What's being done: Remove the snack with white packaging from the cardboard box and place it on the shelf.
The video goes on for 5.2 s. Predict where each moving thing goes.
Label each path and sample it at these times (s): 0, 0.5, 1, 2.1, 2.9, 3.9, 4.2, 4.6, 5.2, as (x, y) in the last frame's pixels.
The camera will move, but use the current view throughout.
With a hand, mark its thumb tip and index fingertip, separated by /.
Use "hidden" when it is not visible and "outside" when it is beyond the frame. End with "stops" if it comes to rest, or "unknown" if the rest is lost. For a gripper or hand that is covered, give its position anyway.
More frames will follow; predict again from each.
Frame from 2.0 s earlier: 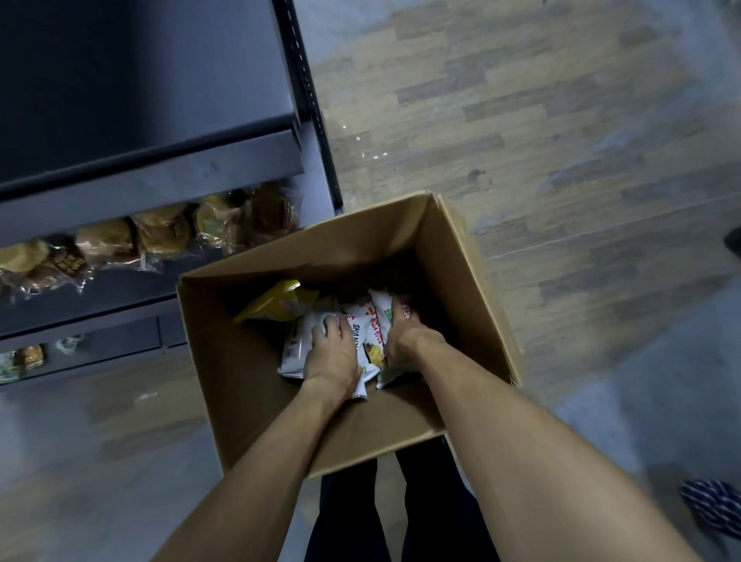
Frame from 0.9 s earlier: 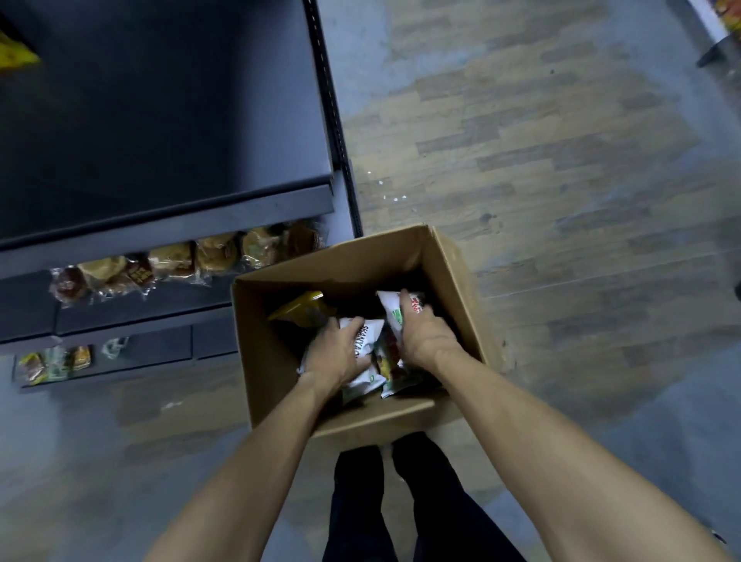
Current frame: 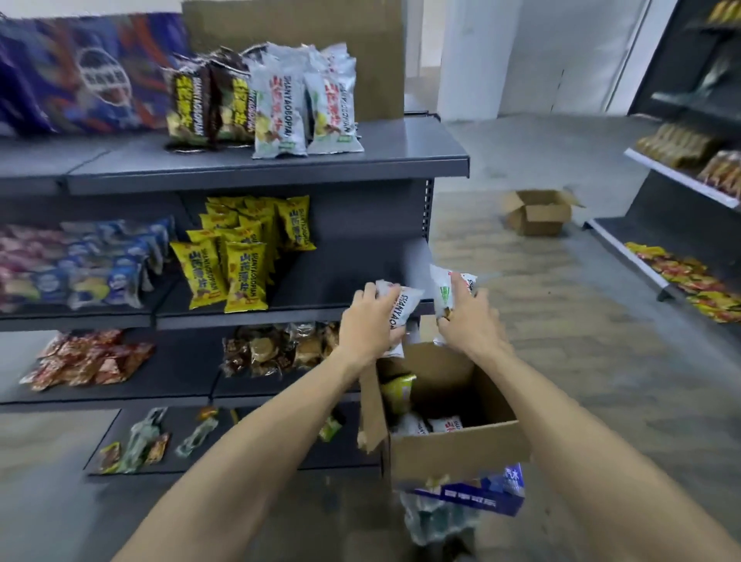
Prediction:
white snack bag: (394, 315) (331, 195) (381, 82) (384, 91) hidden hidden hidden hidden hidden
white snack bag: (450, 301) (389, 178) (426, 47) (448, 97) (377, 89) (380, 100) (380, 100) (380, 100) hidden
left hand: (403, 328)/(394, 288) (343, 206)/(324, 155) (395, 83)/(376, 38) (394, 97)/(378, 62) (337, 52)/(332, 46) (388, 123)/(382, 119) (385, 153)/(377, 153) (396, 292)/(391, 295) (416, 371)/(411, 372)
right hand: (444, 318)/(453, 275) (382, 190)/(393, 140) (420, 62)/(432, 4) (442, 104)/(451, 71) (363, 104)/(376, 60) (422, 130)/(424, 114) (427, 146)/(429, 134) (448, 272)/(454, 254) (468, 365)/(474, 350)

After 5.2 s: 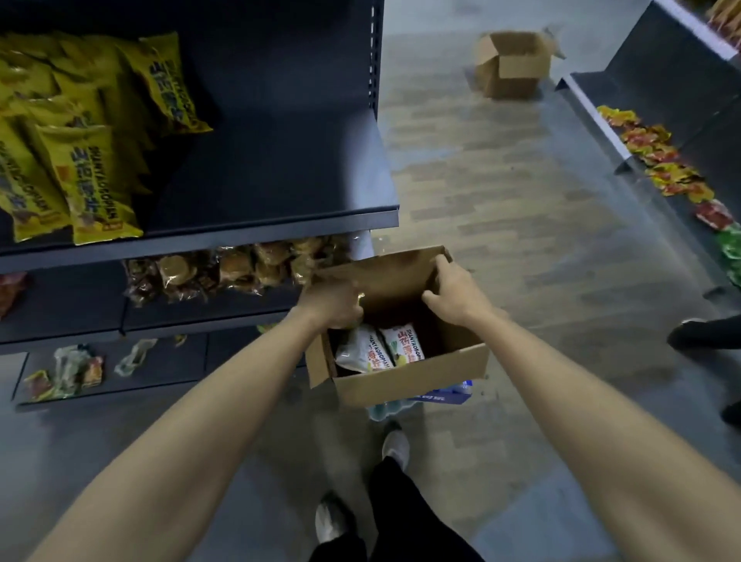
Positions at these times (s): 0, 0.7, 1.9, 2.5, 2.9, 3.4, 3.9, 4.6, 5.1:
white snack bag: (403, 345) (406, 345) (408, 338) (400, 334) (412, 327) (412, 320) (412, 324) (414, 326) (407, 322)
yellow snack bag: (345, 310) (345, 310) (362, 329) (354, 337) (369, 336) (371, 331) (368, 337) (368, 328) (364, 330)
left hand: (360, 307)/(354, 306) (385, 356)/(371, 341) (384, 340)/(370, 331) (364, 337)/(345, 338) (369, 340)/(357, 318) (369, 338)/(360, 312) (355, 330)/(362, 320) (375, 313)/(352, 326) (355, 330)/(338, 327)
right hand: (425, 295)/(432, 273) (405, 341)/(405, 325) (410, 336)/(404, 317) (403, 345)/(404, 315) (410, 354)/(416, 311) (409, 349)/(417, 297) (409, 350)/(415, 306) (409, 352)/(419, 308) (401, 345)/(414, 306)

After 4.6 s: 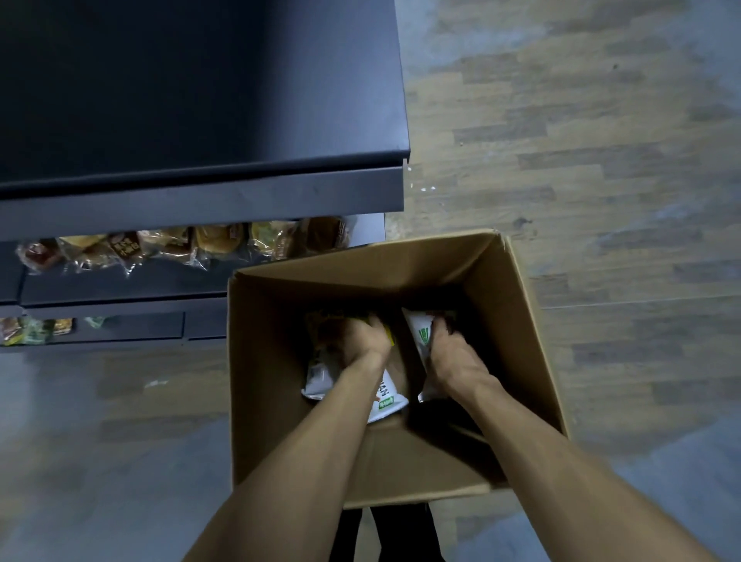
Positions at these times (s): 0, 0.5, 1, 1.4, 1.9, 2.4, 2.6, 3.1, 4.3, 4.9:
yellow snack bag: (361, 333) (356, 334) (350, 360) (351, 357) (350, 356) (350, 356) (353, 357) (309, 358) hidden hidden
left hand: (373, 314)/(338, 326) (340, 338)/(317, 327) (340, 349)/(336, 333) (364, 356)/(347, 320) unknown
right hand: (417, 398)/(444, 317) (405, 386)/(435, 313) (412, 399)/(439, 317) (408, 383)/(444, 320) unknown

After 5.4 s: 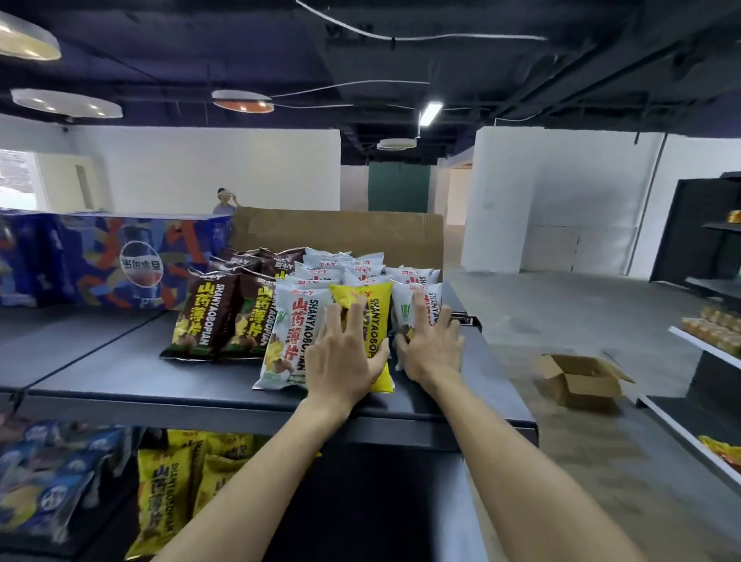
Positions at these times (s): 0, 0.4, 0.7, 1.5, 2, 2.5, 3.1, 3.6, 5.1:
white snack bag: (416, 321) (418, 323) (418, 329) (428, 331) stops
yellow snack bag: (365, 334) (365, 336) (361, 335) (217, 316) (174, 523) (277, 472) (305, 426) (304, 434) (298, 444)
left hand: (386, 339)/(361, 302) (391, 348)/(362, 299) (378, 344)/(355, 302) (223, 326)/(202, 277) (180, 543)/(173, 474) (281, 482)/(266, 440) (311, 454)/(295, 409) (325, 453)/(295, 419) outside
right hand: (400, 328)/(421, 290) (398, 328)/(425, 291) (407, 341)/(424, 311) (300, 314)/(307, 283) (232, 499)/(247, 462) (313, 508)/(321, 468) (357, 468)/(359, 438) (363, 506)/(362, 471) outside

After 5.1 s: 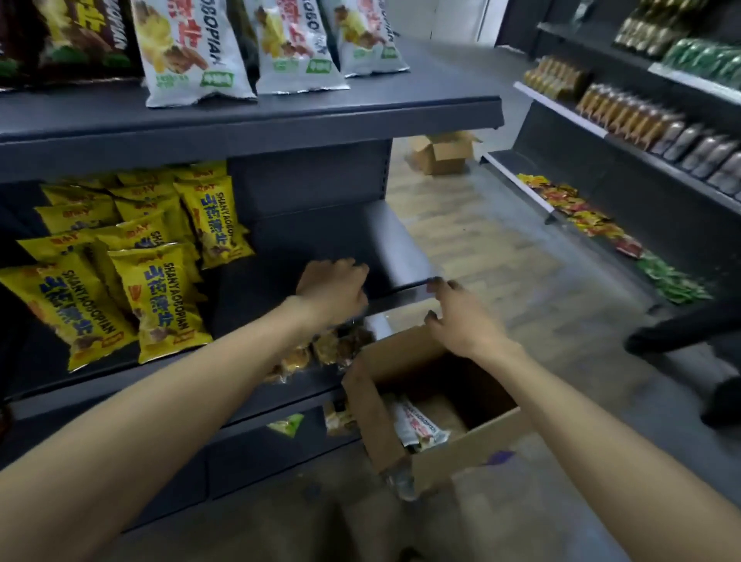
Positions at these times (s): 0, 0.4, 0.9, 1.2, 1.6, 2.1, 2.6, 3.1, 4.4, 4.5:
white snack bag: (401, 424) (401, 424) (401, 424) (398, 406) (394, 415) (390, 419) (409, 404) (417, 413) (407, 419) (406, 422)
white snack bag: (424, 426) (424, 426) (424, 426) (424, 426) (420, 415) (417, 418) (439, 399) (440, 400) (443, 397) (449, 396)
left hand: (363, 283)/(356, 281) (432, 343)/(421, 342) (426, 380)/(420, 380) (421, 402)/(406, 382) (410, 410)/(393, 402) (407, 431)/(389, 392) (422, 401)/(412, 397) (417, 394)/(413, 385) (424, 418)/(399, 417) (418, 422)/(398, 418)
right hand: (431, 312)/(431, 288) (477, 357)/(478, 346) (461, 378)/(461, 364) (439, 397)/(433, 377) (417, 415)/(405, 404) (421, 418)/(408, 397) (441, 379)/(441, 389) (448, 383)/(446, 397) (448, 405)/(433, 390) (458, 406)/(442, 390)

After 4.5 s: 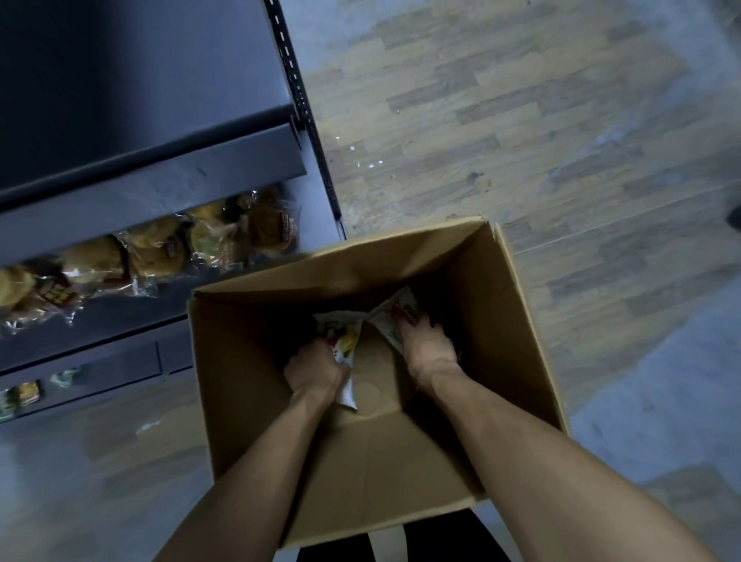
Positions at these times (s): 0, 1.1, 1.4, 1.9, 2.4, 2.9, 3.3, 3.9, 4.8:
white snack bag: (338, 353) (347, 362) (339, 354) (337, 357) (294, 371) hidden hidden hidden hidden
white snack bag: (404, 327) (410, 326) (409, 322) (411, 322) (417, 316) hidden hidden hidden hidden
left hand: (349, 363)/(322, 350) (365, 352)/(327, 335) (347, 353)/(334, 320) (343, 358)/(343, 318) (325, 356)/(293, 296) unknown
right hand: (414, 345)/(397, 313) (402, 356)/(412, 300) (396, 348)/(411, 299) (414, 331)/(408, 292) (407, 345)/(415, 269) unknown

